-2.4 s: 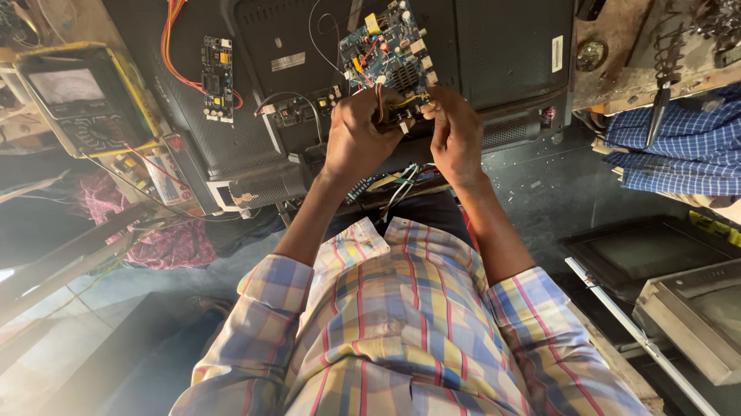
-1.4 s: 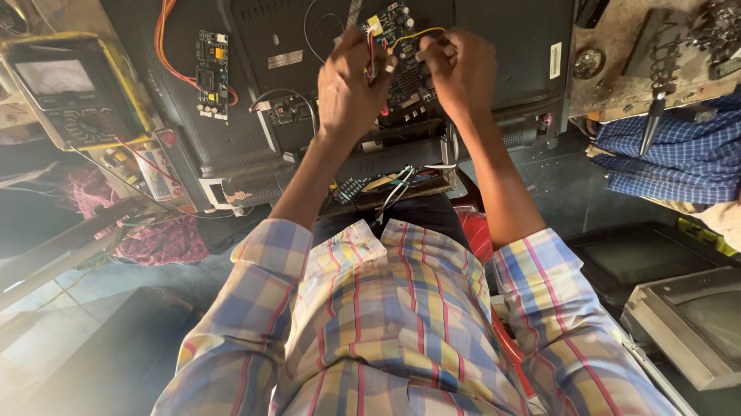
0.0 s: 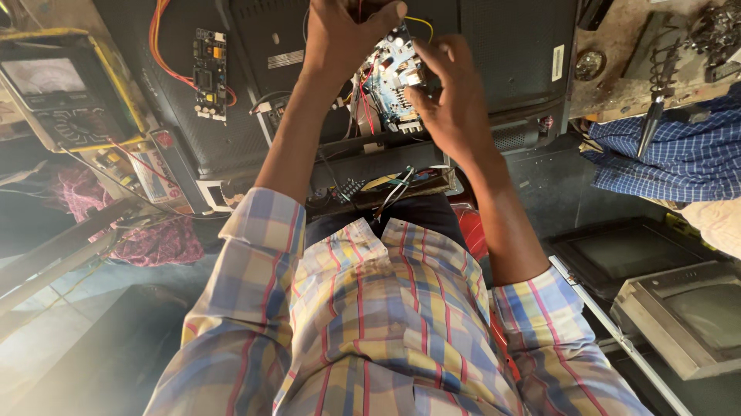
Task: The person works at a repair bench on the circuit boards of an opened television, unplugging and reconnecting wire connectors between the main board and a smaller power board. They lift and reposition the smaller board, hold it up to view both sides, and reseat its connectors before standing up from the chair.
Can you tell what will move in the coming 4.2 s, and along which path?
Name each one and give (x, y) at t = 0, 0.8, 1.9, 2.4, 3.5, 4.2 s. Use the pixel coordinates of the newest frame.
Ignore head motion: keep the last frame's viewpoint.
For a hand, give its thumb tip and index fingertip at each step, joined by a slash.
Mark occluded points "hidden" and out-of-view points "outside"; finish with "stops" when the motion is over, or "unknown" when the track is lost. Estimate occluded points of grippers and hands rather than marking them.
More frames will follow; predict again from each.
blue main circuit board: (394, 81) (394, 81) (413, 69) (409, 72) (418, 88) (416, 87)
red and black wire with white plug: hidden (346, 38) (311, 28) hidden (311, 98) (341, 90)
left hand: (398, 7)/(382, 14) (361, 24)/(346, 25) (339, 33)/(330, 21) (339, 60)/(325, 53) (343, 115)/(326, 107) (357, 99)/(358, 93)
right hand: (406, 91)/(415, 39) (406, 97)/(408, 38) (444, 86)/(452, 51) (436, 79)/(444, 39) (440, 81)/(456, 65) (439, 73)/(448, 64)

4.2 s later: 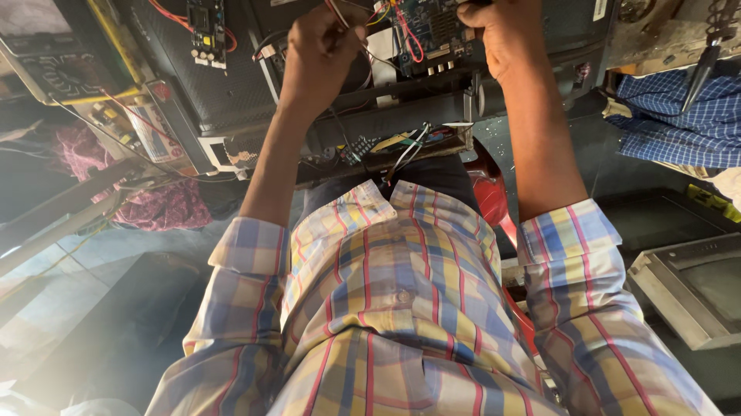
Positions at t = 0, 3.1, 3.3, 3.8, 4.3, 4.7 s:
blue main circuit board: (431, 23) hidden hidden hidden hidden (444, 47)
red and black wire with white plug: (343, 21) hidden hidden hidden (398, 24) (401, 28)

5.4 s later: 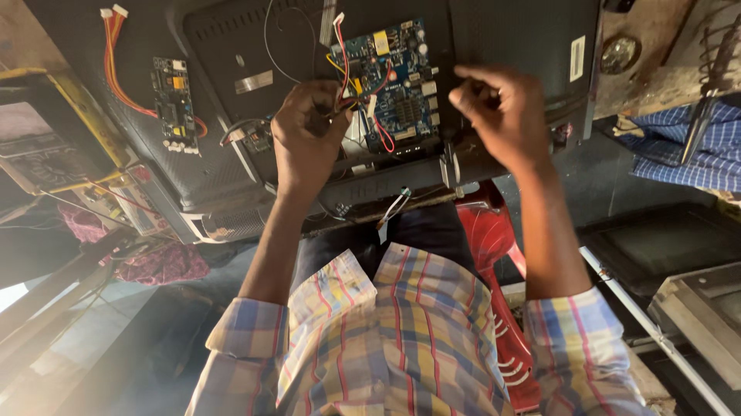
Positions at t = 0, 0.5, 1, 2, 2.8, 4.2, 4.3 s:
blue main circuit board: (390, 83) (391, 85) (391, 80) (392, 79) (387, 63) stops
red and black wire with white plug: (345, 72) (344, 75) (339, 75) (349, 66) (389, 84) (428, 107) (428, 107)
left hand: (347, 114)/(335, 105) (349, 115)/(340, 110) (348, 113)/(338, 110) (351, 110)/(342, 105) (369, 114)/(363, 103) (390, 126)/(385, 123) (390, 125)/(385, 122)
right hand: (450, 94)/(455, 71) (435, 97)/(441, 70) (436, 96)/(441, 67) (439, 95)/(439, 63) (457, 59)/(451, 27) (432, 71)/(429, 65) (433, 73)/(428, 66)

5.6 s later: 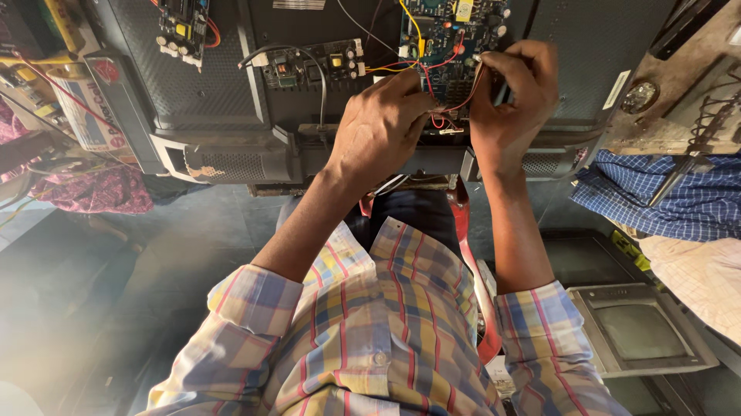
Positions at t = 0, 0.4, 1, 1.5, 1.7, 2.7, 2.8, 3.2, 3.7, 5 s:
blue main circuit board: (454, 46) (454, 46) (454, 46) (454, 46) (454, 46) (463, 87) (464, 86) (465, 87) hidden (460, 47)
left hand: (428, 113)/(430, 106) (428, 113)/(430, 107) (425, 108)/(428, 103) (430, 111)/(434, 92) (438, 126)/(436, 111) (438, 105)/(433, 100) (439, 104)/(433, 96) (437, 99)/(433, 87) (425, 105)/(434, 86) (381, 88)/(374, 81)
right hand: (484, 64)/(485, 60) (483, 68)/(482, 67) (492, 83)/(490, 72) (457, 112)/(460, 109) (460, 114)/(462, 109) (460, 112)/(462, 109) (460, 114)/(463, 110) (456, 111)/(461, 109) (463, 103)/(466, 106) (423, 104)/(423, 92)

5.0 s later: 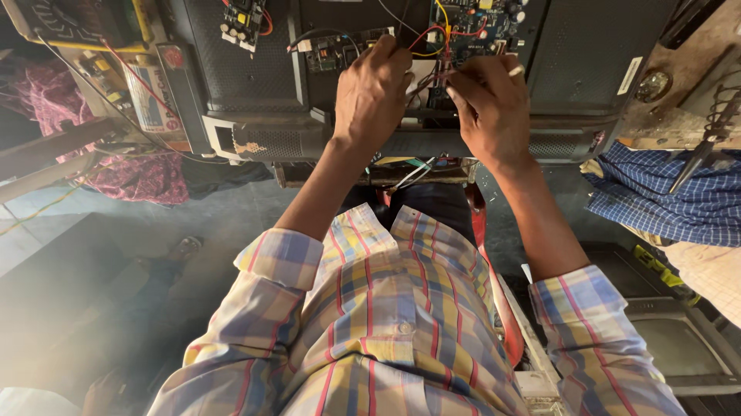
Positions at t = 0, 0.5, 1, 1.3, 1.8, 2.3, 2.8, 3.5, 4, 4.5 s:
small dark power board: (342, 52) (367, 47) (356, 51) (348, 35) (363, 16) (355, 24) (347, 29) (350, 18) (360, 19) (350, 3)
black power cord with white plug: (330, 31) (330, 31) (330, 31) (303, 57) (305, 73) (304, 66) (300, 72) (340, 77) (346, 82) (357, 80)
left hand: (408, 76)/(402, 69) (367, 59)/(368, 48) (300, 52)/(302, 23) (291, 40)/(298, 29) (307, 38)/(306, 22) (317, 36)/(313, 38) (309, 38)/(300, 43) (306, 26)/(306, 35) (298, 61)/(295, 70) (299, 13)/outside
right hand: (446, 87)/(446, 76) (422, 97)/(418, 75) (383, 75)/(382, 33) (370, 61)/(363, 16) (386, 10)/outside (364, 42)/outside (362, 38)/outside (356, 36)/outside (376, 32)/outside (378, 5)/outside

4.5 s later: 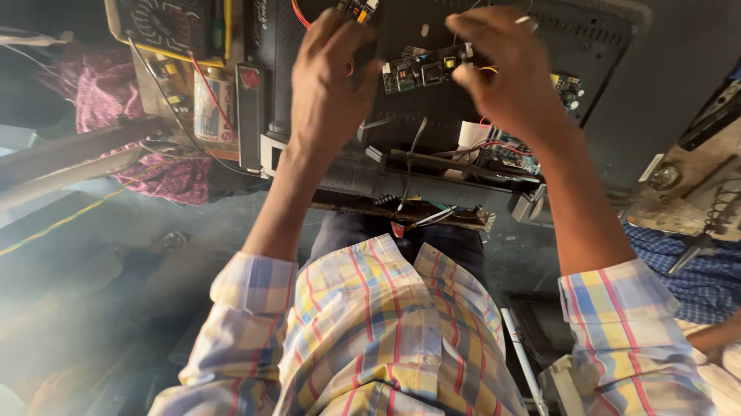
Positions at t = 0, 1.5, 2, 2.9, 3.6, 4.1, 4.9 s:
small dark power board: (428, 69) (440, 67) (428, 69) (435, 69) (437, 54) (438, 60) outside
left hand: (385, 72)/(370, 40) (436, 93)/(437, 44) (432, 91)/(425, 45) (438, 93)/(431, 47) (438, 84)/(430, 33) (434, 87)/(435, 38) (298, 5)/outside
right hand: (457, 79)/(451, 32) (470, 53)/(471, 51) (495, 37)/(491, 35) (465, 57)/(487, 28) (474, 51)/(507, 42) (469, 58)/(504, 54) (490, 56)/(517, 54)

